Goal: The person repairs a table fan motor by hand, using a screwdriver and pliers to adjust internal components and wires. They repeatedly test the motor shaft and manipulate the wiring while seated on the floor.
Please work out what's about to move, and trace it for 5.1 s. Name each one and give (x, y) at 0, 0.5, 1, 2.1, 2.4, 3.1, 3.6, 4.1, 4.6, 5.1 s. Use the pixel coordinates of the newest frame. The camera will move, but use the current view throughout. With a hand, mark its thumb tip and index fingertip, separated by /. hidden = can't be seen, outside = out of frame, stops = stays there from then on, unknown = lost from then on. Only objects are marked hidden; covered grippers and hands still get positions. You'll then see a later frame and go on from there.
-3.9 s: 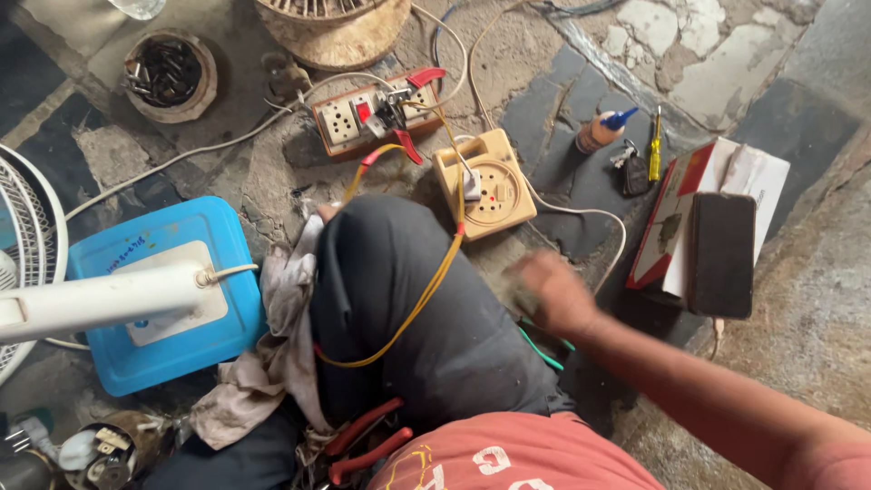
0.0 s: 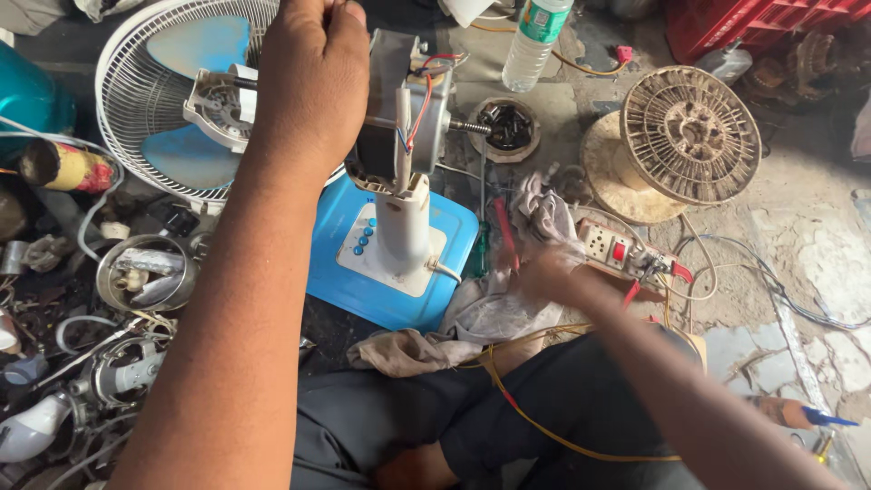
yellow-handled screwdriver: hidden hidden (480, 321) (505, 102) (506, 103) (511, 98) (478, 85) (498, 75) (501, 84) (501, 95)
large dirty grey rag: (476, 320) (589, 256) (625, 197) (617, 238) stops
right hand: (507, 294)/(496, 280) (706, 170)/(704, 177) (527, 267)/(544, 253) (503, 114)/(496, 88) (493, 114)/(485, 89) (486, 108)/(477, 82) (480, 91)/(470, 78) (498, 94)/(492, 70) (494, 107)/(490, 75) (485, 117)/(478, 89)

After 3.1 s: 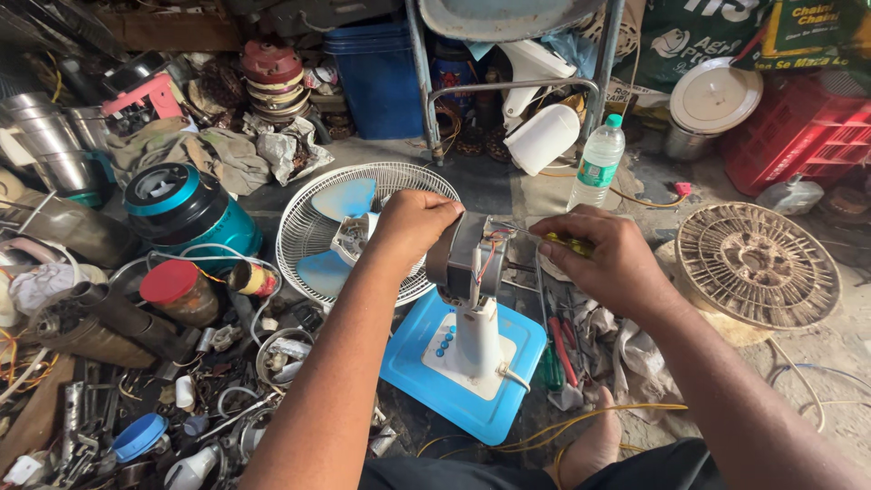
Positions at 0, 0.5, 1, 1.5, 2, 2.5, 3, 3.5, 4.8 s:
yellow-handled screwdriver: (563, 242) (539, 233) (552, 227) (555, 233) (557, 239) (550, 237) stops

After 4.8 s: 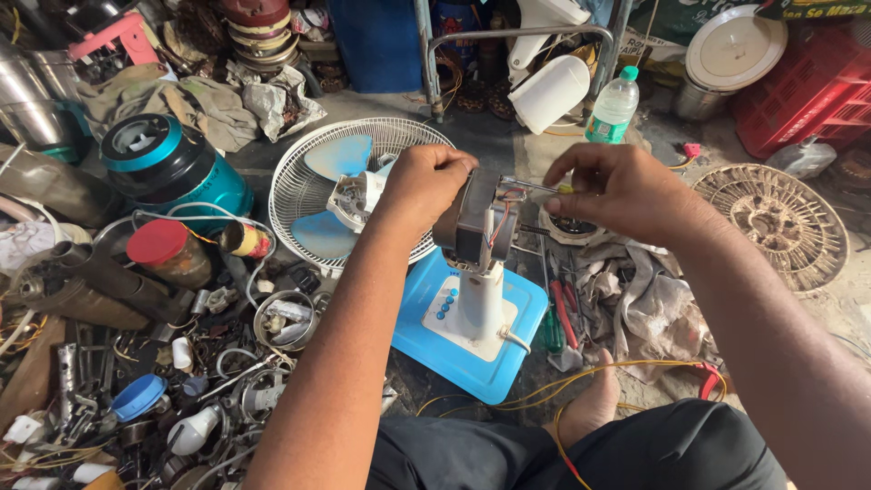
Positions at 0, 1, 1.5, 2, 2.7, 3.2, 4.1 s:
yellow-handled screwdriver: (558, 191) (558, 191) (547, 190) (546, 192) (544, 194) (559, 205) (536, 289)
left hand: (472, 161)/(471, 163) (471, 164)/(469, 168) (471, 166)/(469, 170) (462, 165)/(472, 168) (462, 168)/(481, 169) (467, 177)/(479, 158) (445, 250)/(458, 176)
right hand: (553, 200)/(554, 182) (550, 205)/(553, 187) (554, 200)/(551, 191) (548, 201)/(545, 189) (550, 197)/(554, 196) (572, 196)/(567, 195) (523, 297)/(515, 270)

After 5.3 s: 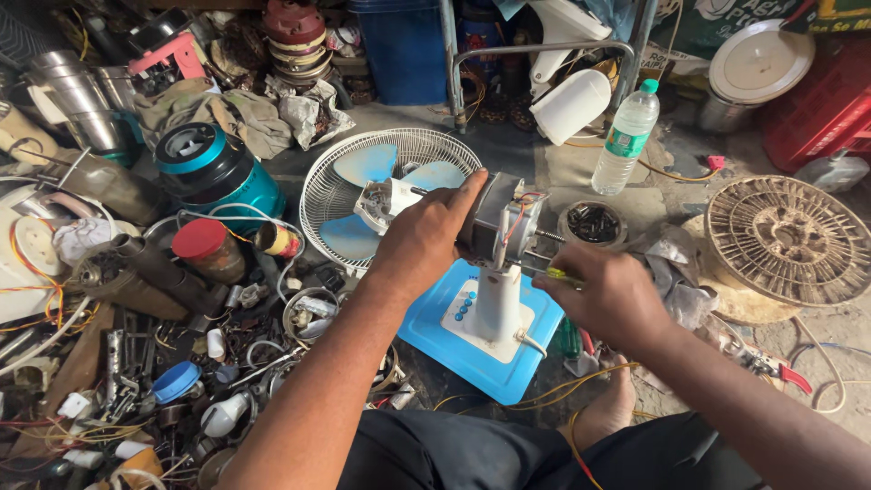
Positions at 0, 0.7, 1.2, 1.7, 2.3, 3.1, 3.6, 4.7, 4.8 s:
yellow-handled screwdriver: (555, 275) (532, 283) (532, 392) (532, 467) stops
red-handled pliers: (571, 310) (571, 310) (571, 310) (571, 310) (581, 286) (636, 241) (593, 266) (521, 319) (545, 314)
left hand: (451, 244)/(479, 168) (460, 234)/(490, 167) (434, 222)/(418, 165) (418, 178)/(422, 184) (393, 200)/(406, 198) (403, 192)/(419, 189) (398, 207)/(407, 197) stops
right hand: (540, 283)/(563, 269) (542, 285)/(573, 285) (571, 301)/(573, 352) (545, 475)/outside (567, 302)/(584, 294) (631, 300)/(613, 256) (537, 294)/(555, 283) (487, 335)/(507, 318) (496, 325)/(520, 308)

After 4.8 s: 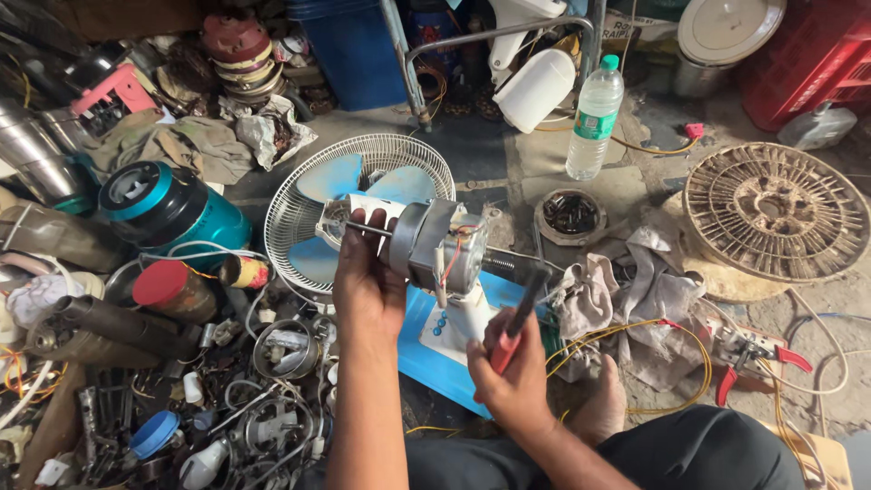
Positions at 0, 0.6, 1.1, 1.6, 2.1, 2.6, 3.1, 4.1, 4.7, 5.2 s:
red-handled pliers: (512, 333) (566, 354) (552, 372) stops
left hand: (349, 236)/(361, 215) (358, 213)/(367, 210) (404, 181)/(414, 160) (433, 203)/(451, 191) stops
right hand: (468, 345)/(492, 325) (543, 338)/(577, 323) (495, 265)/(502, 255) (507, 249)/(514, 280) (498, 262)/(503, 256) (506, 254)/(509, 257) (504, 267)/(508, 251) (505, 260)/(512, 251) (519, 231)/(522, 261) (498, 257)/(501, 248)

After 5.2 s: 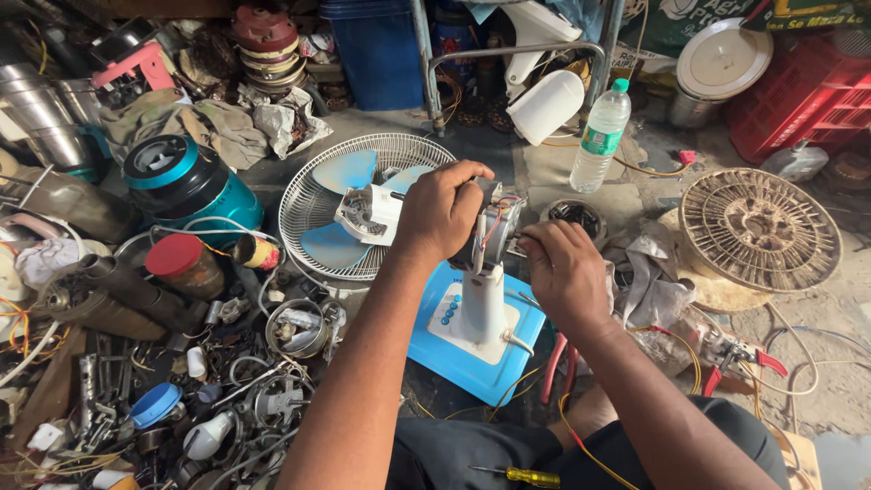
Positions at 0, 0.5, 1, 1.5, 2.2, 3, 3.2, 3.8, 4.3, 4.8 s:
small stained whitish rag: (612, 279) (612, 279) (612, 279) (597, 296) (597, 341) (638, 276) (511, 223) (535, 291) (572, 316) (570, 334)
left hand: (473, 184)/(487, 174) (370, 191)/(365, 178) (400, 188)/(413, 193) (381, 206)/(394, 191) (526, 376)/(519, 353) (531, 411)/(526, 389) (484, 394)/(482, 383) (476, 411)/(479, 405) (522, 387)/(518, 383) (561, 361)/(570, 346)
right hand: (524, 241)/(527, 233) (561, 220)/(544, 263) (645, 283)/(618, 312) (597, 304)/(620, 260) (595, 394)/(574, 359) (624, 274)/(659, 256) (489, 262)/(489, 236) (508, 317)/(485, 294) (586, 360)/(581, 352) (549, 354)/(546, 319)

